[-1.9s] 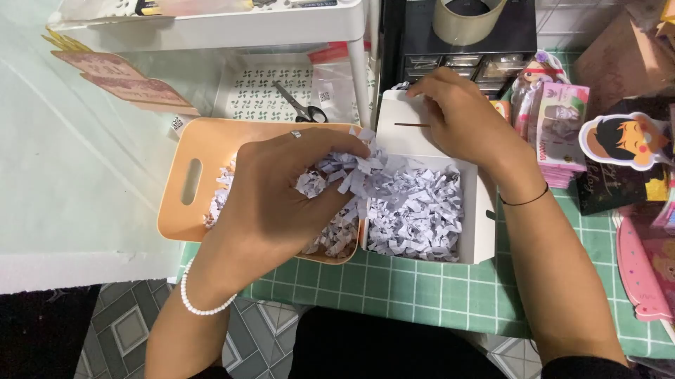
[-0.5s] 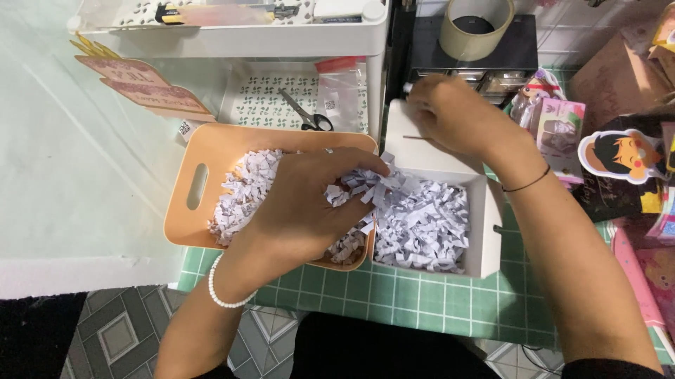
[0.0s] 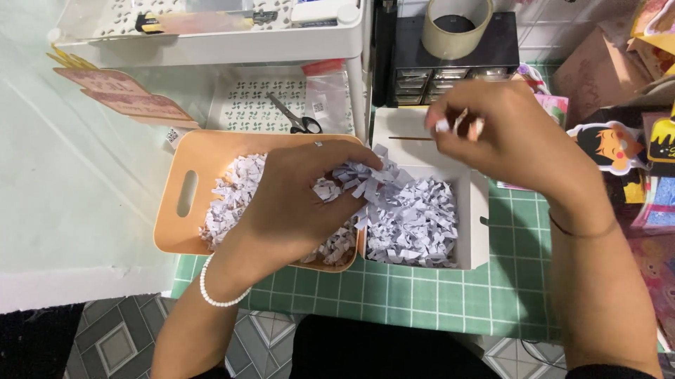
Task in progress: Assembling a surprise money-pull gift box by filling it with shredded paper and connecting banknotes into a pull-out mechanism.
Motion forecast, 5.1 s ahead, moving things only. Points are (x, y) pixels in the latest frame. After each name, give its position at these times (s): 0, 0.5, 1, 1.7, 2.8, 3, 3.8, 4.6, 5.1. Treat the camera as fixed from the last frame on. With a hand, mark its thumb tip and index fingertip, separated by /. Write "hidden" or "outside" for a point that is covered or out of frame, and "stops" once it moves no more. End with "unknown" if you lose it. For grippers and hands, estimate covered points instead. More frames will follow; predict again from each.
clump of shredded white paper: (365, 181) (395, 193) (387, 201) (423, 199) (412, 200) (422, 202) (420, 201) (430, 211) (421, 217)
left hand: (357, 192)/(379, 168) (407, 197)/(397, 188) (408, 209)/(402, 201) (433, 220)/(430, 202) (393, 209)/(400, 202) (431, 222)/(423, 160) (422, 201)/(416, 206) (423, 197)/(429, 198) (422, 233)/(399, 238)
right hand: (440, 130)/(433, 134) (432, 217)/(397, 149) (471, 149)/(463, 154) (454, 186)/(448, 190) (437, 194)/(430, 196) (438, 193)/(438, 198) (428, 193)/(432, 195) (442, 206)/(446, 206) (422, 220)/(432, 230)

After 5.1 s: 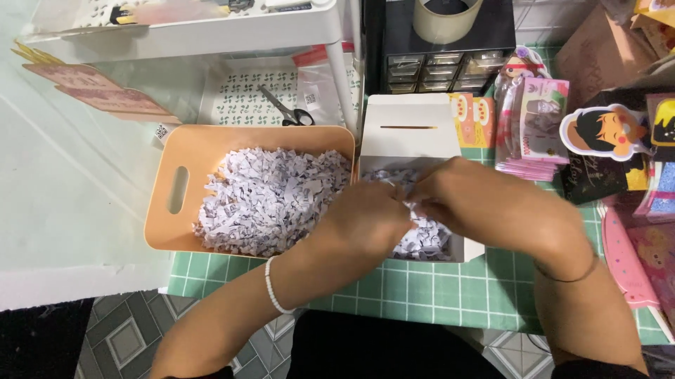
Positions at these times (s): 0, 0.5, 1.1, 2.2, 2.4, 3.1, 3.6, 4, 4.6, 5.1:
clump of shredded white paper: hidden hidden hidden (258, 182) (258, 174) (242, 166) (287, 158) (406, 184) (416, 203) hidden
long white paper strip: hidden hidden hidden hidden hidden hidden hidden (423, 164) (439, 175) (433, 180)
left hand: (415, 225)/(392, 231) (413, 216)/(391, 235) (381, 220)/(365, 239) (252, 196)/(255, 148) (231, 180)/(243, 186) (228, 170)/(237, 149) (281, 166)/(293, 169) (373, 208)/(396, 184) (420, 241)/(419, 180) (400, 199)/(401, 204)
right hand: (413, 212)/(423, 222) (415, 196)/(404, 196) (436, 192)/(401, 191) (398, 188)/(391, 172) (400, 192)/(394, 175) (386, 187)/(383, 174) (389, 179)/(382, 139) (423, 171)/(425, 163) (442, 182)/(439, 179) (459, 174)/(438, 174)

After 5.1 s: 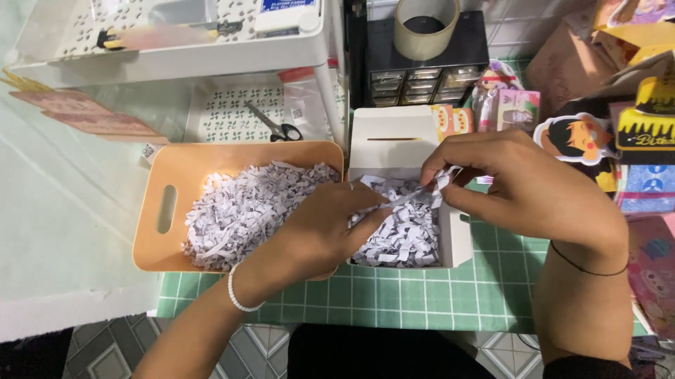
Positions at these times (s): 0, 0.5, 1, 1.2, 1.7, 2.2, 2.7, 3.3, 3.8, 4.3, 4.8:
long white paper strip: (420, 193) (435, 167) (462, 140) (454, 151) (450, 139) (387, 154) (385, 153) (396, 119) (380, 134) (382, 138) (380, 148)
left hand: (389, 212)/(390, 216) (379, 210)/(342, 231) (388, 231)/(398, 215) (392, 254)/(387, 212) (377, 194)/(388, 179) (389, 171)/(379, 188) (391, 177)/(384, 190) (391, 145)/(394, 115) (368, 139)/(377, 123) (367, 141)/(380, 128) (364, 139)/(376, 131)
right hand: (443, 187)/(424, 188) (469, 141)/(447, 140) (497, 115)/(482, 111) (486, 125)/(472, 124) (445, 130)/(439, 128) (412, 178)/(400, 162) (389, 162)/(369, 143) (403, 133)/(403, 138) (378, 143)/(390, 136) (375, 151)/(390, 145) (393, 133)/(387, 119)

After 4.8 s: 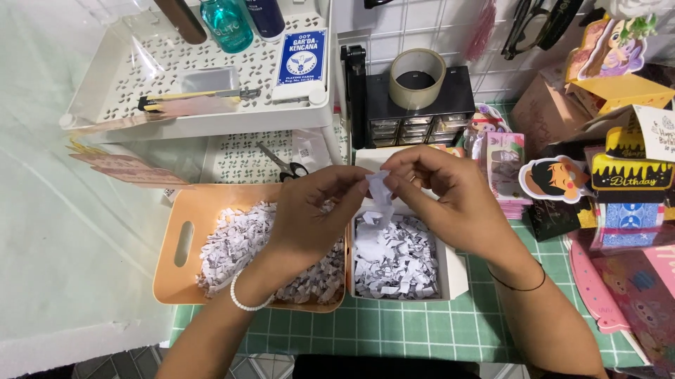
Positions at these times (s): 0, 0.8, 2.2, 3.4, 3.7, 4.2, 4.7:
long white paper strip: (379, 194) (371, 182) (372, 180) (370, 189) (370, 195) (367, 193) (363, 177)
left hand: (365, 187)/(375, 179) (367, 172)/(370, 168) (379, 197)/(379, 185) (372, 182)/(375, 175) (358, 179)/(366, 175) (367, 172)/(363, 163) (358, 170)/(362, 171)
right hand: (390, 181)/(385, 169) (388, 180)/(385, 182) (376, 185)/(379, 165) (379, 179)/(381, 173) (379, 178)/(371, 179) stops

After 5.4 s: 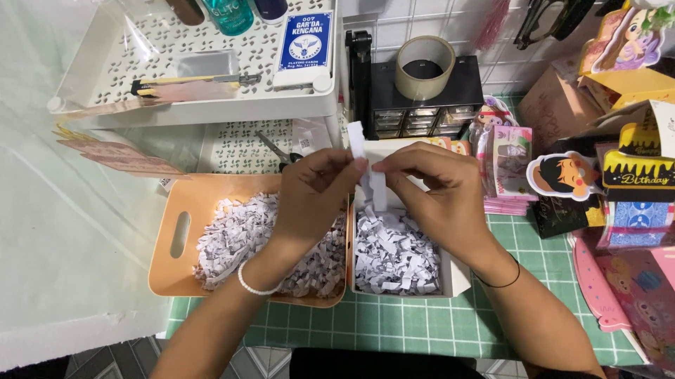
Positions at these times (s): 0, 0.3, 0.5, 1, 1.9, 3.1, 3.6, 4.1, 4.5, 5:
long white paper strip: (367, 172) (371, 170) (383, 172) (370, 172) (366, 170) (373, 174) (375, 169) (365, 181) (368, 172) (362, 181)
left hand: (361, 164)/(364, 164) (373, 177)/(374, 165) (384, 196)/(382, 186) (358, 165)/(365, 170) (364, 161)/(365, 163) (368, 166)/(369, 165) (371, 174)/(371, 170) (361, 159)/(364, 163) (365, 172)/(363, 162) (354, 156)/(361, 167)
right hand: (381, 169)/(377, 170) (384, 180)/(379, 161) (395, 164)/(392, 152) (384, 169)/(373, 163) (383, 180)/(373, 168) (375, 176)/(373, 160) (391, 166)/(378, 154) (385, 171)/(370, 167) (385, 177)/(378, 161) (381, 167)/(371, 172)

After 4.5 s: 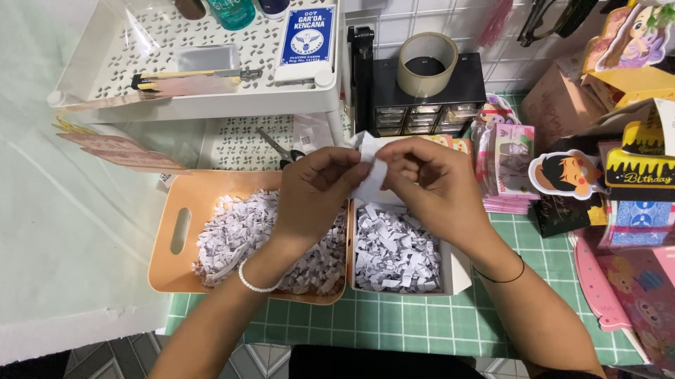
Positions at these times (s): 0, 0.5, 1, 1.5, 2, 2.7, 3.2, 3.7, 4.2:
left hand: (367, 168)/(365, 158) (356, 151)/(363, 163) (379, 181)/(369, 163) (363, 161)/(365, 156) (375, 179)/(374, 160) (366, 187)/(373, 166) (368, 166)/(370, 160) stops
right hand: (387, 174)/(380, 157) (384, 163)/(374, 168) (388, 170)/(381, 156) (400, 196)/(388, 192) (380, 172)/(379, 166) (390, 163)/(386, 152) (390, 171)/(380, 159) (386, 165)/(379, 163) (381, 166)/(378, 165)

